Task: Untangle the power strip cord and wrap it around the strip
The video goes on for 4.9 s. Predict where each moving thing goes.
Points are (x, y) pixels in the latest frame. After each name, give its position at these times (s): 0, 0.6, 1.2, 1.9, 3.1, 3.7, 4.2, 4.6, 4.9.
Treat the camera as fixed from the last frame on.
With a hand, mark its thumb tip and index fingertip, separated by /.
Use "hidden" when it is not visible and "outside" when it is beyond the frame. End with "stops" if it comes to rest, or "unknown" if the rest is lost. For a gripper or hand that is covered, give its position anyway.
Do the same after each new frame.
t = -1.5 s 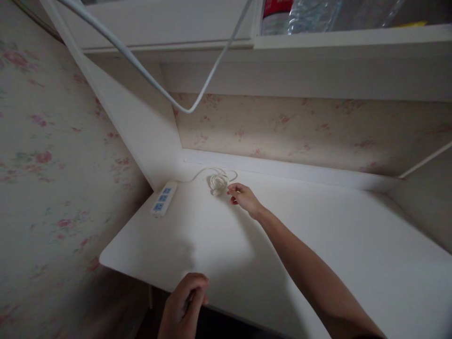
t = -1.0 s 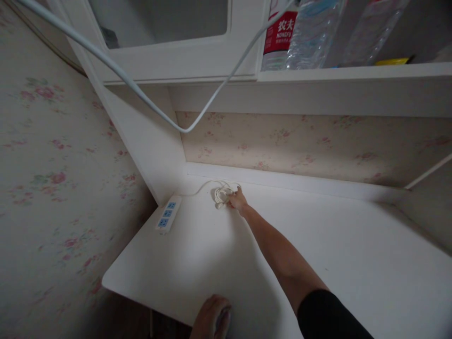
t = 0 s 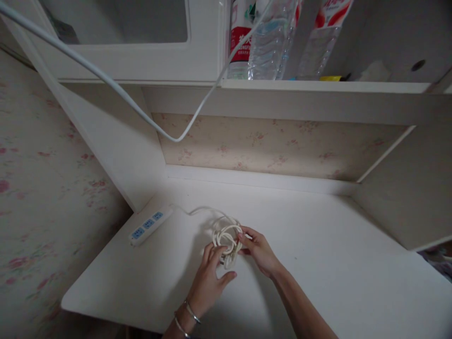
white power strip with cord: (225, 237) (229, 241) (226, 241) (225, 240) (227, 233) (232, 244) (231, 249) (236, 253) (233, 254)
left hand: (230, 270)/(227, 247) (232, 265)/(230, 256) (221, 257)/(216, 251) (220, 258)/(219, 251) (227, 256)/(230, 242) (227, 245)/(229, 242) (228, 254)/(229, 247) (227, 256)/(229, 244) (221, 254)/(222, 245)
right hand: (240, 234)/(234, 230) (240, 249)/(238, 239) (239, 247)/(236, 242) (232, 245)/(232, 245) (231, 253)/(229, 255) (236, 241)/(237, 239) (255, 247)/(248, 247) (266, 270)/(256, 271) (268, 274)/(259, 279)

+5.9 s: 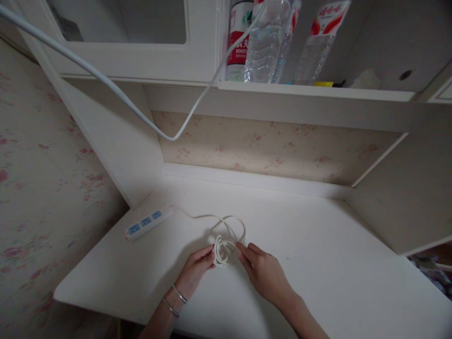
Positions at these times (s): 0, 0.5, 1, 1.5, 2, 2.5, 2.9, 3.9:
white power strip with cord: (224, 248) (222, 249) (221, 252) (223, 254) (223, 254) (226, 247) (229, 245) (233, 231)
left hand: (215, 255)/(219, 246) (215, 257)/(219, 247) (215, 260)/(215, 244) (217, 264)/(219, 248) (220, 268)/(224, 256) (232, 258)/(231, 246) (226, 247)/(230, 246) (215, 256)/(217, 258)
right hand: (244, 255)/(236, 245) (237, 255)/(230, 263) (239, 255)/(237, 254) (255, 250)/(248, 245) (240, 249)/(236, 251) (234, 254)/(234, 246) (234, 259)/(232, 252) (245, 229)/(242, 235)

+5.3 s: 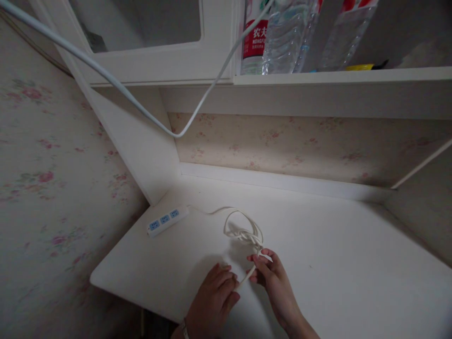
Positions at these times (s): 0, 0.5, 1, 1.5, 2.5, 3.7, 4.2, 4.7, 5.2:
white power strip with cord: (247, 237) (250, 237) (235, 232) (231, 226) (229, 231) (233, 230) (236, 230) (235, 234) (236, 241)
left hand: (238, 297)/(243, 286) (237, 284)/(236, 294) (227, 286)/(230, 303) (222, 255)/(227, 263) (223, 247)/(225, 261) (229, 236)/(225, 252) (227, 242)/(228, 251) (227, 239)/(226, 233) (224, 241)/(226, 243)
right hand: (258, 256)/(260, 253) (262, 247)/(259, 240) (243, 237)/(241, 237) (237, 243)/(233, 232) (235, 243)/(231, 234) (235, 255)/(225, 245) (231, 247)/(226, 249) (242, 241)/(238, 242) (251, 242)/(247, 251)

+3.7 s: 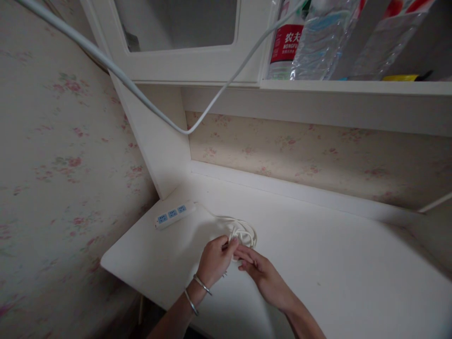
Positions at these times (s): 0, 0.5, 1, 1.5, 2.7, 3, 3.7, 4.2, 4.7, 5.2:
white power strip with cord: (241, 234) (243, 234) (242, 238) (242, 245) (240, 249) (243, 249) (243, 249) (246, 241) (256, 243) (263, 233)
left hand: (236, 239)/(230, 255) (233, 245)/(233, 254) (233, 241)/(233, 236) (229, 244)/(231, 245) (247, 269)/(248, 263) (249, 272)/(251, 268) (243, 258)/(248, 267) (244, 247)/(244, 256) (233, 266)/(237, 272) (230, 264)/(228, 272)
right hand: (242, 259)/(231, 248) (237, 251)/(232, 252) (249, 246)/(244, 246) (259, 248)/(253, 257) (263, 254)/(263, 252) (288, 243)/(279, 235) (255, 250)/(253, 253) (259, 255)/(257, 249) (277, 234)/(274, 239) (287, 232)/(283, 231)

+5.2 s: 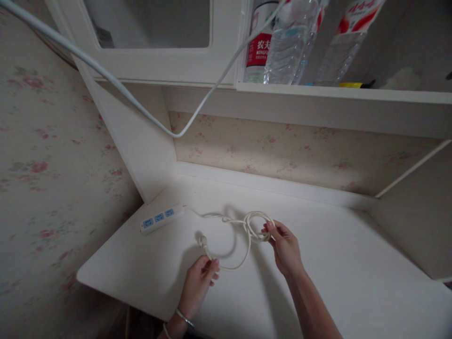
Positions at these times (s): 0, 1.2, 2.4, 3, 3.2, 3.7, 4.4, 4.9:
white power strip with cord: (248, 227) (250, 235) (240, 247) (230, 246) (230, 245) (231, 241) (233, 243) (232, 245)
left hand: (218, 261)/(216, 269) (241, 250)/(242, 261) (242, 254)/(245, 258) (232, 249)/(233, 243) (234, 248)/(234, 243) (229, 245)/(228, 242) (223, 244)/(222, 254) (230, 268)/(231, 262)
right hand: (269, 223)/(266, 224) (265, 255)/(257, 245) (263, 247)/(265, 231) (265, 256)/(254, 248) (268, 258)/(261, 258) (267, 253)/(259, 256) (294, 252)/(290, 249) (290, 247)/(288, 244)

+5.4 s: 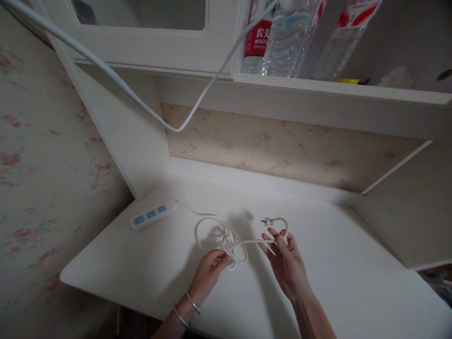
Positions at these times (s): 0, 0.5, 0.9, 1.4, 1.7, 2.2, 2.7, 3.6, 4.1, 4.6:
white power strip with cord: (227, 241) (227, 242) (226, 240) (238, 235) (240, 236) (239, 235) (241, 231) (245, 225) stops
left hand: (230, 257)/(232, 260) (231, 247)/(229, 268) (229, 246)/(232, 254) (213, 253)/(214, 241) (213, 267)/(213, 268) (222, 283)/(234, 278) (244, 240)/(242, 253) (200, 226)/(202, 230) (201, 223)/(203, 222) (220, 207)/(220, 214)
right hand: (280, 237)/(280, 234) (264, 230)/(263, 230) (232, 271)/(231, 251) (263, 235)/(259, 243) (262, 232)/(258, 240) (256, 227)/(252, 235) (254, 224)/(252, 230) (251, 250)/(247, 239) (237, 253)/(230, 252) (249, 236)/(245, 231)

